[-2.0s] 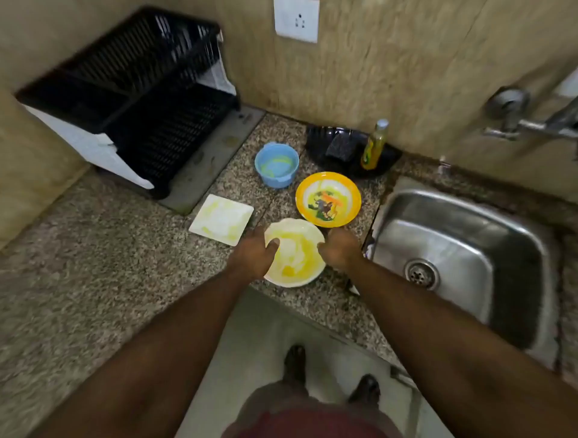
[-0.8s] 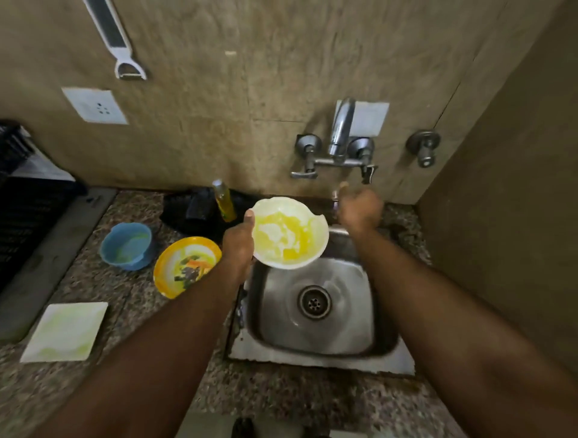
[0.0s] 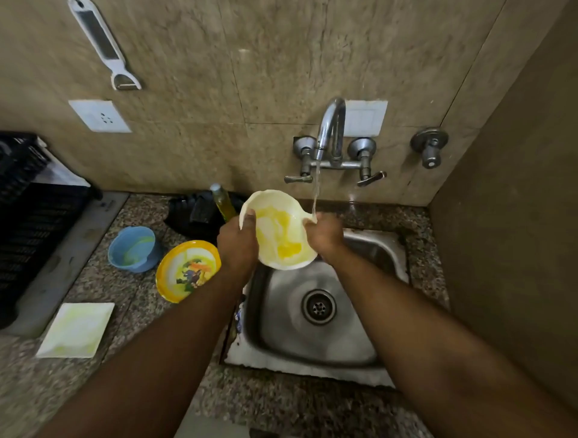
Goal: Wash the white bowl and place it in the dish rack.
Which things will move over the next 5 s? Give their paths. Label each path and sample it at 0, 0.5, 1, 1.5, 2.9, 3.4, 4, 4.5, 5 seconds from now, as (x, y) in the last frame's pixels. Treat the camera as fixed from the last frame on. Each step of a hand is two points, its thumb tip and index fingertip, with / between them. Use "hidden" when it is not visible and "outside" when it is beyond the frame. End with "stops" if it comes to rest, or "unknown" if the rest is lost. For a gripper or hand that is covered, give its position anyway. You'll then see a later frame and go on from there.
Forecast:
white scalloped bowl: (280, 230) (279, 232) (276, 225) (277, 230) (283, 232) (276, 222) (274, 221) (280, 219) (276, 242)
left hand: (248, 206)/(256, 223) (248, 219)/(249, 223) (243, 222)/(240, 224) (246, 222)/(244, 231) (262, 242)/(260, 229) (258, 238)/(249, 225) (251, 210)/(250, 222) (271, 235)/(268, 230) (257, 229)/(259, 236)
right hand: (304, 223)/(309, 226) (302, 218)/(311, 221) (298, 247)/(299, 228) (296, 249)/(300, 236) (310, 231)/(314, 235) (300, 238)/(301, 234) (293, 246)/(300, 225) (302, 245)/(303, 236) (276, 256)/(285, 242)

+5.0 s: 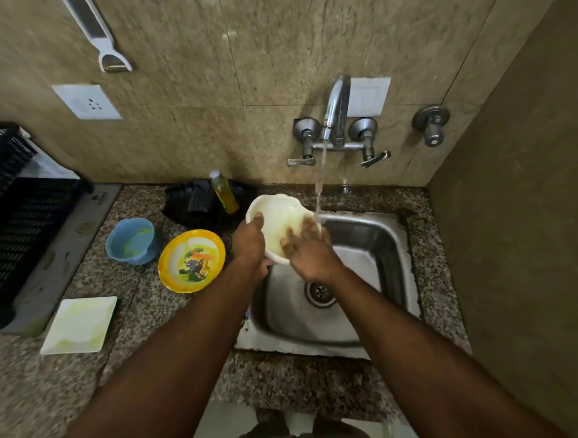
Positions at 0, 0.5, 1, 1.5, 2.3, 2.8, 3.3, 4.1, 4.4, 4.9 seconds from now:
white scalloped bowl: (281, 227) (291, 229) (298, 233) (301, 231) (307, 238) (313, 231) (315, 225) (303, 222) (305, 228) (310, 234)
left hand: (262, 214)/(263, 221) (274, 233)/(269, 217) (289, 251)/(275, 226) (284, 244)/(283, 223) (333, 258)/(334, 226) (322, 261)/(302, 235) (332, 256)/(305, 233) (313, 265)/(328, 248) (329, 271)/(328, 242) (285, 243)/(282, 202)
right hand: (283, 241)/(290, 227) (274, 247)/(274, 229) (294, 254)/(307, 242) (325, 250)/(322, 222) (337, 222)/(337, 217) (342, 229)/(343, 210) (343, 223)/(344, 200) (327, 224)/(331, 214) (333, 229)/(334, 220) (324, 248)/(330, 222)

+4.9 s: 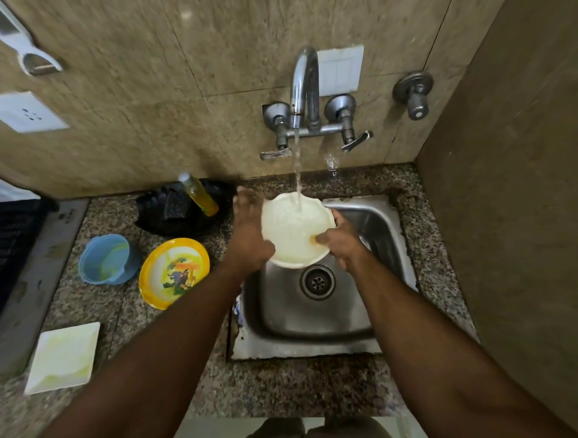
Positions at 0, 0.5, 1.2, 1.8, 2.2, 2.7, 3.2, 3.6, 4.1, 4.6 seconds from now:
white scalloped bowl: (296, 230) (280, 229) (285, 236) (290, 246) (301, 255) (307, 266) (309, 251) (314, 222) (301, 230) (305, 224)
left hand: (269, 244)/(262, 200) (261, 237)/(256, 224) (270, 232)/(263, 218) (264, 245)/(270, 227) (284, 236)/(270, 233) (313, 224)/(307, 218) (294, 226)/(296, 214) (305, 253)/(297, 225) (280, 211)/(276, 225) (293, 210)/(302, 212)
right hand: (313, 243)/(316, 214) (281, 255)/(296, 236) (295, 248)/(296, 216) (307, 214)/(311, 213) (310, 227)/(312, 222) (330, 230)/(324, 231) (331, 219)/(330, 211) (345, 194)/(346, 185) (329, 231)/(325, 207) (305, 238)/(300, 212)

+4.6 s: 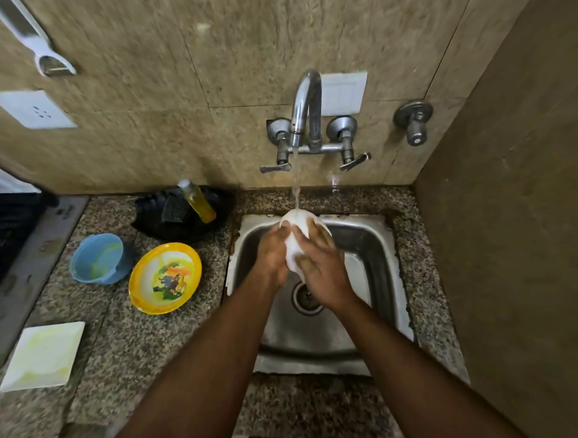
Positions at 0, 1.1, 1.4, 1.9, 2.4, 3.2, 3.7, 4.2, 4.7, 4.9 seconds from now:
white scalloped bowl: (299, 238) (283, 252) (283, 237) (300, 265) (302, 258) (284, 261) (292, 259) (286, 251) stops
left hand: (288, 224)/(298, 226) (261, 224)/(271, 232) (246, 219)/(257, 224) (305, 214)/(305, 216) (293, 209)/(291, 230) (255, 211)/(260, 234) (252, 228)/(254, 234) (264, 196)/(266, 223) (255, 210)/(261, 236) (252, 217)/(263, 243)
right hand: (298, 253)/(295, 227) (280, 200)/(275, 212) (304, 195)/(296, 212) (318, 207)/(317, 222) (310, 202)/(314, 215) (276, 206)/(284, 219) (282, 213)/(302, 226) (273, 199)/(288, 216) (274, 201)/(297, 211) (297, 204)/(303, 214)

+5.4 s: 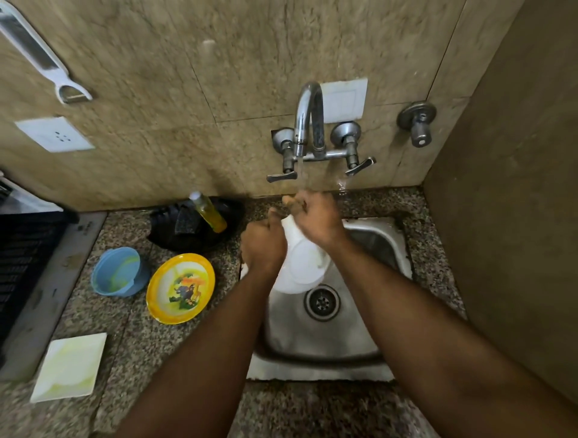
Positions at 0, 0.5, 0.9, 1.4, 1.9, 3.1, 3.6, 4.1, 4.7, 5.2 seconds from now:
white scalloped bowl: (299, 256) (303, 257) (296, 255) (291, 253) (292, 246) (288, 250) (305, 248) (327, 255) (308, 235) (303, 236)
left hand: (270, 206)/(274, 230) (267, 214)/(277, 236) (250, 226)/(267, 244) (256, 239)/(264, 241) (264, 198)/(276, 229) (243, 241)/(259, 253) (256, 230)/(268, 243) (324, 217)/(312, 203) (293, 204)/(313, 225) (278, 230)/(275, 218)
right hand: (285, 199)/(293, 211) (305, 199)/(310, 216) (308, 207)/(309, 220) (305, 202)/(308, 222) (280, 219)/(286, 200) (294, 225)/(303, 204) (314, 222)/(319, 231) (331, 214)/(328, 222) (313, 230)/(313, 219) (327, 246)/(327, 231)

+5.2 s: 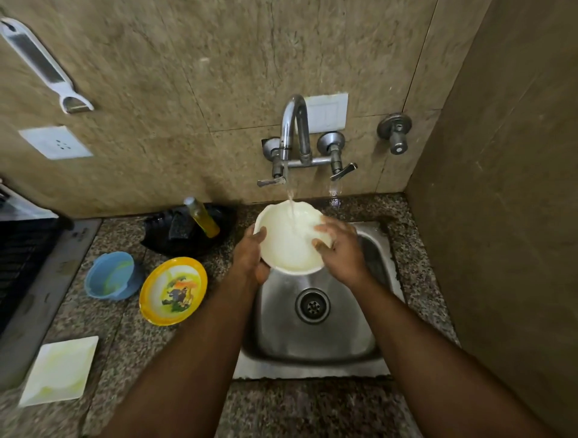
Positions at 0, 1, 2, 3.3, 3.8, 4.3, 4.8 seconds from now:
white scalloped bowl: (292, 238) (304, 221) (296, 260) (304, 203) (308, 198) (311, 198) (314, 205)
left hand: (268, 231)/(265, 221) (271, 215)/(276, 215) (264, 248)/(262, 241) (262, 199)/(265, 185) (262, 194)/(265, 179) (264, 193)/(269, 179) (268, 201)/(271, 185)
right hand: (314, 246)/(314, 232) (343, 222)/(336, 200) (342, 185)/(332, 176) (356, 202)/(333, 172) (358, 195)/(340, 167) (362, 196)/(345, 165) (364, 204)/(346, 177)

